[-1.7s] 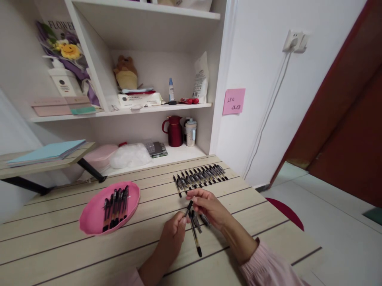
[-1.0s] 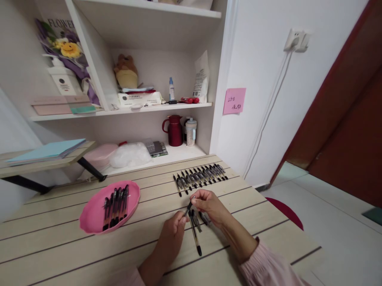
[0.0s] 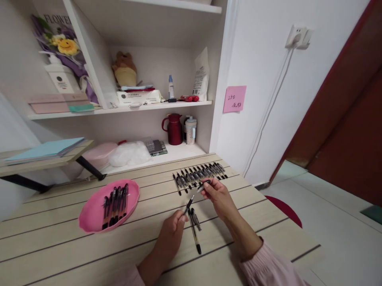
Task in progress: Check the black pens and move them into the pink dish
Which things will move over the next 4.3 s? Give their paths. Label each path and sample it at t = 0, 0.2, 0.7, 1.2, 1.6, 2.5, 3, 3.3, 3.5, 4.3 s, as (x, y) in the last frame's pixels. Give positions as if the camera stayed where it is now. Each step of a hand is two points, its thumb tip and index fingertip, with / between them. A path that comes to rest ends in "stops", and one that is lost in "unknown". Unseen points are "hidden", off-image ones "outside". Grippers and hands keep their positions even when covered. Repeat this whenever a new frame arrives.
black gel pen: (186, 209) (187, 208) (187, 210) (154, 185) (112, 200) hidden hidden hidden hidden hidden
black gel pen: (194, 232) (194, 232) (194, 232) (194, 232) (194, 232) (183, 215) (169, 213) (177, 211) (179, 207) (181, 208)
clear and black pen cap: (204, 184) (199, 189) (192, 199) (156, 177) (115, 190) hidden hidden hidden hidden hidden
left hand: (186, 217)/(189, 225) (186, 218)/(190, 226) (186, 219)/(189, 226) (151, 197)/(153, 198) (118, 201)/(117, 207) (184, 235)/(186, 220) (170, 217)/(172, 211) (177, 218)/(180, 220) (178, 215)/(182, 221) (181, 216)/(182, 221)
right hand: (204, 184)/(203, 183) (199, 189)/(198, 187) (189, 200)/(190, 200) (197, 191)/(194, 193) (194, 195)/(195, 200) (200, 210)/(199, 208) (207, 233)/(200, 222) (198, 202)/(198, 202) (190, 187)/(191, 186) (186, 195)/(188, 197)

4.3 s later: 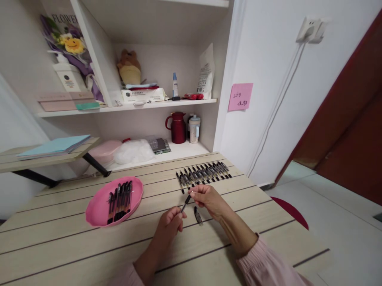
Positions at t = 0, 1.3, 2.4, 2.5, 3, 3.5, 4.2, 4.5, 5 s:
black gel pen: (184, 206) (184, 207) (177, 203) (179, 203) (185, 205) (183, 207) (161, 188) (110, 193) hidden
clear and black pen cap: (198, 215) (198, 215) (196, 209) (196, 207) (197, 186) (189, 197) (166, 179) (113, 183) hidden
left hand: (184, 214)/(185, 219) (184, 215)/(187, 220) (178, 210)/(180, 214) (179, 211)/(182, 215) (183, 215)/(186, 218) (182, 215)/(185, 219) (156, 199)/(158, 199) (114, 197)/(114, 203) (133, 192)/(134, 192)
right hand: (190, 194)/(192, 195) (190, 195)/(191, 194) (196, 213)/(197, 205) (196, 209)/(196, 203) (200, 182)/(201, 179) (189, 194)/(188, 193) (193, 190)/(188, 194) (190, 192)/(186, 198) (186, 200)/(189, 206)

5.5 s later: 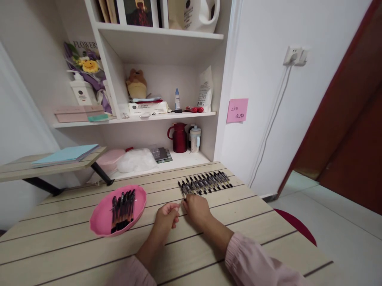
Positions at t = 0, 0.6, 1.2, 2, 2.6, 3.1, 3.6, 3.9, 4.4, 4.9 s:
black gel pen: (181, 191) (162, 203) (163, 207) (176, 204) stops
left hand: (179, 210)/(179, 209) (168, 205)/(167, 202) (167, 205)/(168, 203) (178, 212)/(180, 209) stops
right hand: (185, 204)/(188, 205) (171, 213)/(173, 218) (186, 195)/(188, 196) (185, 187)/(185, 188) (182, 191)/(183, 194) (181, 192)/(182, 195) (180, 194)/(179, 194) (179, 194)/(180, 198) (179, 194)/(180, 199) (180, 194)/(179, 194)

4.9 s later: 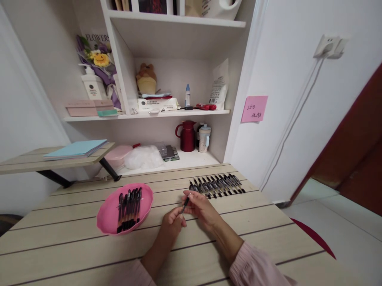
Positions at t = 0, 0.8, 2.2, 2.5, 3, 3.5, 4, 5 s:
black gel pen: (184, 207) (183, 209) (176, 203) (182, 205) (186, 206) (182, 206) (149, 189) hidden
black gel pen: hidden hidden (195, 189) (195, 189) (195, 189) (195, 189) (195, 189) (180, 201)
clear and black pen cap: hidden hidden (185, 200) (198, 188) (192, 195) (185, 197) (152, 179) hidden
left hand: (185, 215)/(188, 211) (184, 216)/(188, 210) (179, 210)/(181, 207) (182, 214)/(185, 210) (184, 216)/(187, 214) (182, 214)/(185, 214) (149, 199)/(151, 195) (178, 207)/(179, 206)
right hand: (190, 197)/(187, 196) (188, 199)/(190, 202) (187, 203)/(184, 199) (196, 191)/(198, 187) (189, 198)/(191, 197) (183, 199)/(186, 203) (187, 202)/(188, 208) (187, 208)/(188, 214)

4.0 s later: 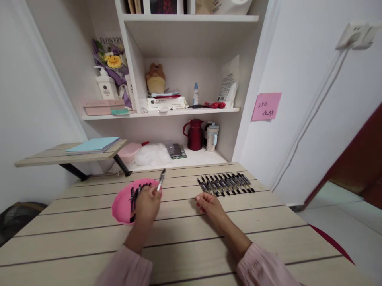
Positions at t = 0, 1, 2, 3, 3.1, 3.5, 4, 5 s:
black gel pen: (203, 187) (188, 196) (186, 206) (197, 202) stops
left hand: (159, 193)/(161, 190) (187, 202)/(187, 202) (188, 203)/(188, 207) (195, 209)/(196, 215) stops
right hand: (196, 197)/(197, 204) (196, 204)/(197, 210) (209, 194)/(209, 195) (207, 186)/(206, 188) (205, 187)/(205, 190) (203, 191)/(203, 192) (201, 191)/(204, 195) (202, 193)/(202, 193)

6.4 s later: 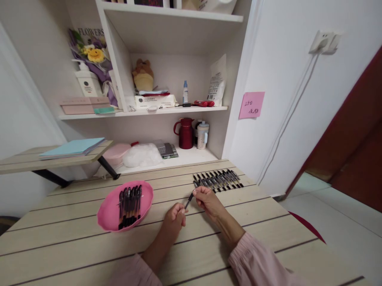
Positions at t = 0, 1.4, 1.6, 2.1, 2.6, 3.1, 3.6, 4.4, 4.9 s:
black gel pen: (187, 203) (180, 201) (184, 200) (187, 199) (186, 201) (185, 202) (145, 182) hidden hidden
black gel pen: hidden hidden hidden hidden hidden (200, 183) (200, 183) (201, 184) (172, 202)
clear and black pen cap: hidden (188, 184) (194, 180) (197, 181) (192, 190) (189, 192) (146, 174) hidden hidden
left hand: (186, 209)/(186, 213) (182, 206)/(181, 210) (184, 208)/(183, 212) (185, 208)/(184, 212) (185, 208)/(183, 212) (185, 209)/(183, 212) (146, 193)/(147, 197) (180, 202)/(180, 205) (174, 196)/(177, 195)
right hand: (193, 192)/(196, 194) (192, 187)/(191, 184) (194, 182)/(193, 178) (198, 180)/(198, 179) (190, 191)/(191, 190) (185, 195)/(189, 196) (186, 193)/(188, 199) (204, 192)/(206, 193) (186, 203)/(189, 209)

